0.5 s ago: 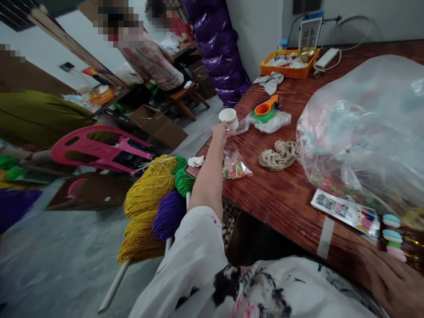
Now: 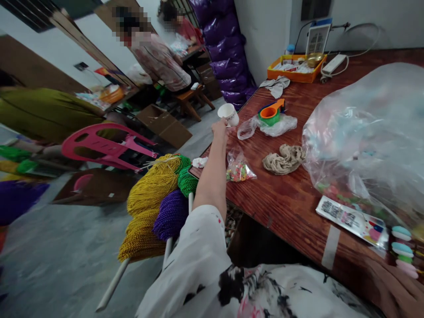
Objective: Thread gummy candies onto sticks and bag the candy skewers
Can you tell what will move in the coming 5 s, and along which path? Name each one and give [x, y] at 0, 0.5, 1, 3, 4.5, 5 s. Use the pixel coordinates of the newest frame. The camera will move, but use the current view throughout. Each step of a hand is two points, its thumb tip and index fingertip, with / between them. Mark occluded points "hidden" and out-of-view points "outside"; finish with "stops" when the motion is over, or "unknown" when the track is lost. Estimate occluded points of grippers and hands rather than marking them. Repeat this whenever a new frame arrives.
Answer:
white paper cup: [228, 115] [244, 122] [251, 123] stops
crumpled beige cloth: [284, 160] [284, 160] [288, 155] [296, 156] [300, 162] [292, 164]
left hand: [224, 118]/[227, 120] [243, 124]/[243, 128] [294, 169]/[295, 157] [306, 159]/[306, 152] [301, 166]/[299, 165] [204, 160]/[196, 156]
right hand: [382, 284]/[365, 265] [382, 283]/[360, 264] [374, 283]/[363, 264] [366, 284]/[352, 271] unknown

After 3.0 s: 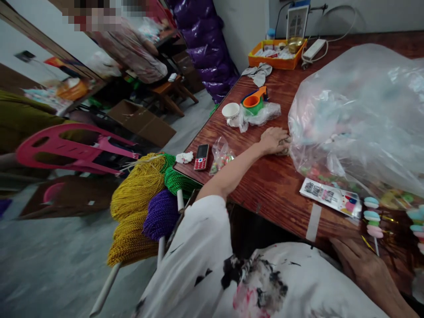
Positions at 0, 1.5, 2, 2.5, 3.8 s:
crumpled white tissue: [184, 157] [184, 157] [186, 155] [189, 153] [211, 172]
printed clear candy sleeve: [331, 197] [331, 197] [331, 197] [331, 197] [339, 197]
left hand: [290, 146]/[289, 139] [284, 154]/[283, 152] [186, 155]/[178, 151] [193, 155]/[192, 152] [340, 202]/[342, 201]

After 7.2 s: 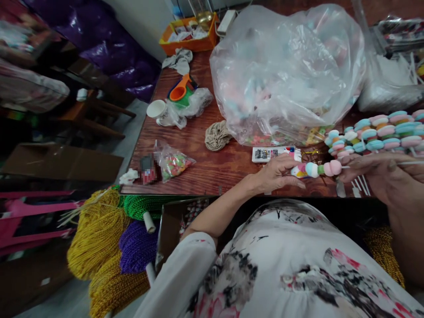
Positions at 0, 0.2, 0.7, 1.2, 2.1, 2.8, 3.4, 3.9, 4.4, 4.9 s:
pastel candy skewer: [321, 170] [319, 169] [313, 169] [306, 172] [303, 177] [299, 170] [307, 173] [303, 179] [305, 169] [300, 173]
printed clear candy sleeve: [289, 171] [288, 171] [286, 173] [285, 174] [286, 175] [284, 172] [290, 186] [290, 182] [291, 173] [289, 176]
left hand: [306, 189]/[307, 172] [310, 191]/[309, 173] [309, 191]/[302, 174] [303, 185]/[289, 174] [295, 181]/[286, 177] [300, 186]/[295, 172] [300, 209]/[301, 193] [314, 201]/[310, 187] [309, 186]/[300, 171] [312, 196]/[303, 171]
right hand: [382, 167]/[357, 164] [373, 159]/[351, 162] [358, 161]/[342, 166] [342, 168]/[331, 170] [329, 177]/[321, 180] [327, 166]/[319, 163] [331, 153]/[325, 159] [329, 163]/[323, 171] [331, 151]/[326, 159] [320, 151]/[320, 164]

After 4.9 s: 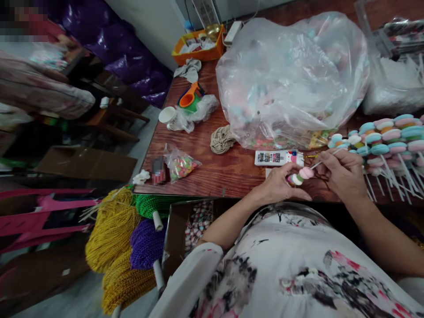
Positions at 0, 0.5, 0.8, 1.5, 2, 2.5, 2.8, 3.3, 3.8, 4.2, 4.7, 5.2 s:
pastel candy skewer: [300, 177] [294, 179] [297, 167] [300, 184] [300, 177] [296, 184] [292, 183] [293, 184] [295, 195] [297, 201] [290, 187] hidden
printed clear candy sleeve: [290, 179] [286, 180] [286, 175] [288, 194] [286, 180] [286, 185] [286, 183] [279, 183] [277, 195] [279, 195] [275, 183] [278, 184]
left hand: [312, 199]/[304, 174] [309, 196]/[300, 183] [302, 188]/[294, 166] [294, 220]/[296, 205] [305, 195]/[298, 181] [307, 202]/[299, 189] [306, 195]/[297, 181] [294, 210]/[286, 163] [283, 218]/[280, 206] [287, 217]/[282, 201] [284, 190]/[281, 187] [285, 190]/[278, 189]
right hand: [320, 155]/[320, 168] [313, 166]/[311, 170] [319, 154]/[317, 155] [321, 166]/[316, 169] [324, 163]/[324, 167] [323, 178]/[318, 178] [315, 174]/[311, 179] [321, 188]/[312, 187] [328, 203]/[321, 202] [341, 218]/[321, 218] [324, 203]/[317, 199] unknown

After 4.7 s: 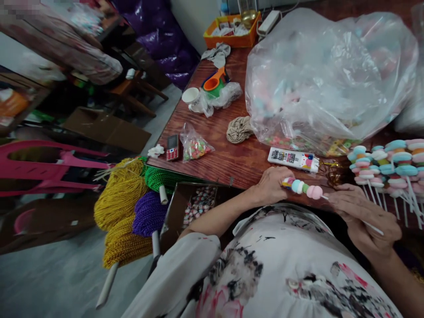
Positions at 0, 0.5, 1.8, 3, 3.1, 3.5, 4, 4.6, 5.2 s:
pastel candy skewer: [305, 188] hidden [308, 197] [299, 187] [299, 188] [305, 178] [296, 158] [292, 159] [287, 162]
printed clear candy sleeve: [286, 182] [290, 183] [291, 191] [276, 174] [275, 177] [278, 162] [283, 135] [273, 139] [271, 140]
left hand: [295, 191]/[291, 187] [295, 191]/[288, 188] [305, 209]/[295, 194] [303, 190]/[301, 189] [303, 191]/[303, 188] [305, 187]/[314, 175] [298, 127]/[301, 116] [285, 125]/[286, 143] [284, 137]/[284, 151]

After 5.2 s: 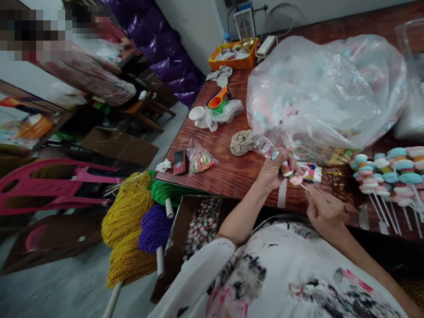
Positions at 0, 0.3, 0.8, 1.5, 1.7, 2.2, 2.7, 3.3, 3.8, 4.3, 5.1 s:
pastel candy skewer: [290, 173] [288, 167] [289, 163] [288, 164] [281, 163] [289, 156] [281, 163] [279, 160] [277, 160] [280, 160] [282, 166]
printed clear candy sleeve: [273, 154] [274, 152] [275, 150] [273, 148] [269, 147] [269, 141] [265, 148] [260, 147] [258, 146] [264, 145] [264, 156]
left hand: [285, 151]/[286, 162] [278, 151]/[290, 163] [272, 126]/[287, 126] [279, 134]/[279, 126] [275, 137]/[279, 127] [269, 130]/[275, 126] [256, 131]/[266, 140] [265, 137]/[271, 137] [271, 139]/[272, 148] [255, 138]/[268, 136] [259, 142]/[269, 151]
right hand: [308, 197]/[301, 187] [303, 188]/[298, 192] [304, 189]/[301, 186] [309, 186]/[303, 181] [299, 184]/[295, 187] [311, 177]/[303, 172] [295, 179]/[294, 185] [297, 178]/[291, 171] [297, 177]/[295, 179] [294, 174]/[295, 183] [299, 179]/[297, 183]

